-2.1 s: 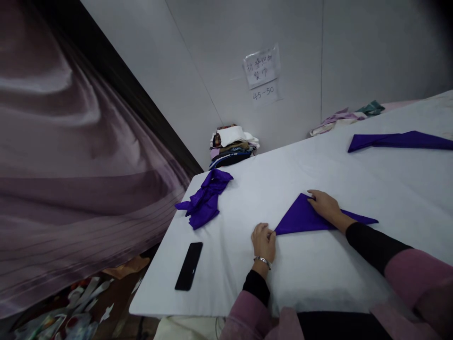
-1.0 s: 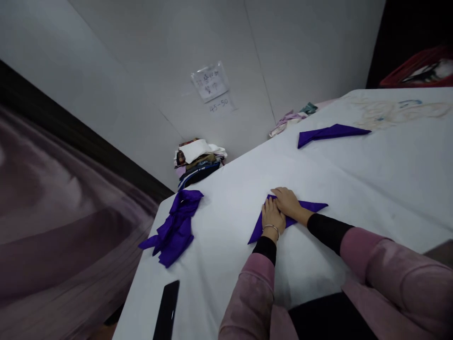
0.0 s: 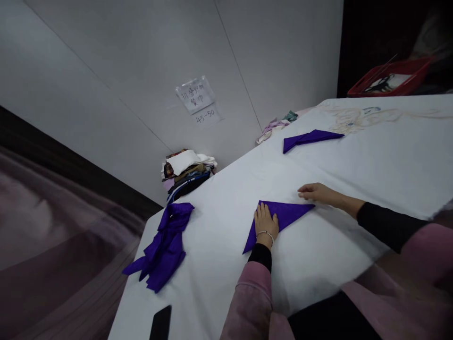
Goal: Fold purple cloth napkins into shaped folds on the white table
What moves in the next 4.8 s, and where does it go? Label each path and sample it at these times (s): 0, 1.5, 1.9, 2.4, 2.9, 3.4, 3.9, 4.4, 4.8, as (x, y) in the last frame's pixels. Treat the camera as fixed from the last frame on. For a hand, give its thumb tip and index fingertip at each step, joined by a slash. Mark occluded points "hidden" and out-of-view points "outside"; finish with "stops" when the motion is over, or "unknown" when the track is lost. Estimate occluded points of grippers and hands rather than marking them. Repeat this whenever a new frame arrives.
right hand: (297, 194)/(295, 193) (308, 207)/(314, 210) (309, 208)/(317, 208) (310, 200)/(309, 201) (270, 234)/(267, 213) (304, 224)/(299, 204) (279, 234)/(270, 212) (264, 220)/(258, 207) (266, 223)/(262, 209)

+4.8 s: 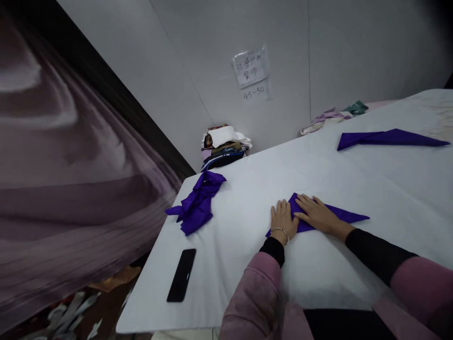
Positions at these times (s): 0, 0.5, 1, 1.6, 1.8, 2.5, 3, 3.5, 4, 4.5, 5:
left hand: (298, 216)/(290, 202) (268, 226)/(259, 216) (270, 241)/(269, 234) (267, 237)/(271, 234) (264, 237)/(269, 234) (317, 254)/(293, 228) (266, 241)/(265, 233) (265, 236)/(269, 237) (298, 249)/(293, 230) (312, 254)/(293, 226) (275, 234)/(274, 229)

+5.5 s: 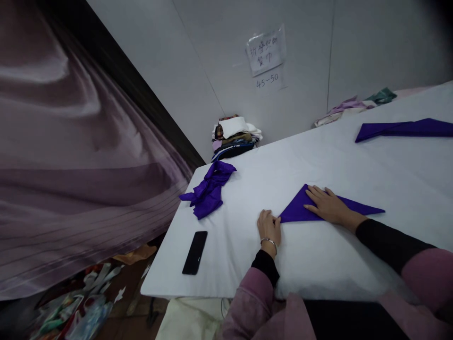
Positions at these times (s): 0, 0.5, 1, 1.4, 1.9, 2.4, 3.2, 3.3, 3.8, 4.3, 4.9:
left hand: (278, 218)/(279, 223) (277, 217)/(278, 223) (278, 218)/(277, 224) (278, 217)/(278, 215) (325, 227)/(302, 204) (300, 233)/(281, 213) (325, 205)/(309, 189) (323, 205)/(308, 190) (322, 207)/(307, 193) (324, 207)/(307, 192) (326, 208)/(307, 193)
right hand: (305, 207)/(303, 190) (305, 206)/(302, 191) (306, 206)/(303, 190) (306, 207)/(303, 190) (307, 207)/(302, 189) (307, 207)/(302, 191) (307, 202)/(301, 190) (308, 201)/(301, 188) (328, 197)/(322, 183) (375, 198)/(366, 190) (366, 207)/(370, 210)

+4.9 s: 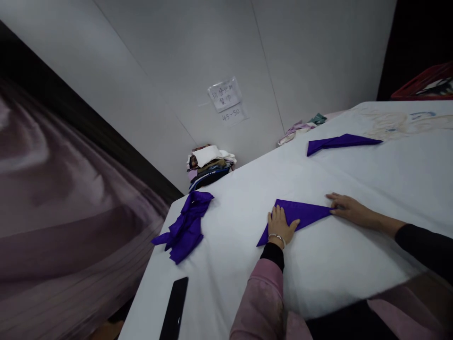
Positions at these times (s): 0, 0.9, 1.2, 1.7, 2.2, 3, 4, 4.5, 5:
purple triangular folded napkin: (290, 216) (290, 216) (290, 216) (290, 216) (295, 228) (296, 228) (296, 222) stops
left hand: (299, 219)/(282, 208) (302, 230)/(291, 212) (303, 230)/(287, 213) (304, 228)/(286, 213) (260, 246)/(258, 237) (265, 258)/(267, 258) (305, 230)/(285, 215) (300, 231)/(289, 214) (305, 229)/(285, 214)
right hand: (329, 211)/(333, 212) (284, 237)/(273, 219) (286, 218)/(278, 206) (285, 209)/(283, 204) (282, 221)/(277, 208) (282, 221)/(278, 208) (292, 205)/(286, 197) (284, 235)/(275, 217) (319, 208)/(313, 194)

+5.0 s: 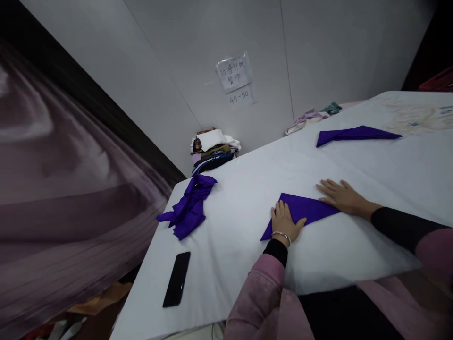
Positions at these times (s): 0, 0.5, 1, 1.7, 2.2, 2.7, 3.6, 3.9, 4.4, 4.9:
left hand: (305, 219)/(286, 204) (304, 220)/(288, 200) (278, 225)/(267, 212) (269, 237)/(266, 233) (270, 237)/(271, 237) (311, 228)/(287, 208) (310, 227)/(288, 210) (310, 228)/(289, 209) (309, 218)/(289, 205) (301, 212)/(285, 200)
right hand: (321, 200)/(317, 186) (283, 217)/(276, 202) (284, 218)/(277, 203) (285, 218)/(277, 203) (288, 221)/(278, 205) (288, 214)/(277, 202) (319, 196)/(311, 183) (314, 198)/(308, 184) (298, 213)/(288, 201) (298, 213)/(288, 200)

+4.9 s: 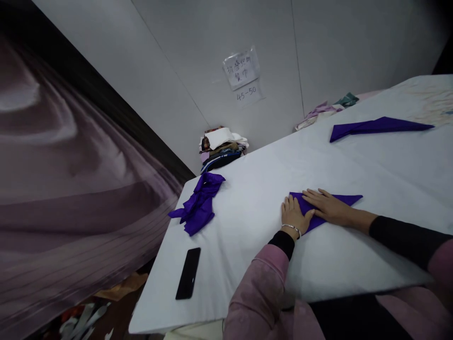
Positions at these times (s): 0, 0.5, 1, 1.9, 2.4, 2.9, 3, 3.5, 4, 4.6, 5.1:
purple triangular folded napkin: (309, 210) (309, 210) (309, 210) (307, 224) (307, 223) (307, 223) (307, 223) (310, 223) (306, 214) stops
left hand: (314, 211)/(296, 198) (314, 209)/(297, 197) (296, 198)/(298, 193) (307, 217)/(302, 204) (315, 221)/(297, 204) unknown
right hand: (310, 212)/(299, 198) (309, 215)/(298, 203) (310, 219)/(298, 202) (304, 241)/(288, 220) (314, 223)/(302, 204) (315, 187)/(310, 177) (315, 186)/(310, 175) (322, 192)/(323, 180) (304, 186)/(304, 172) (309, 243)/(299, 222) (355, 260)/(335, 240)

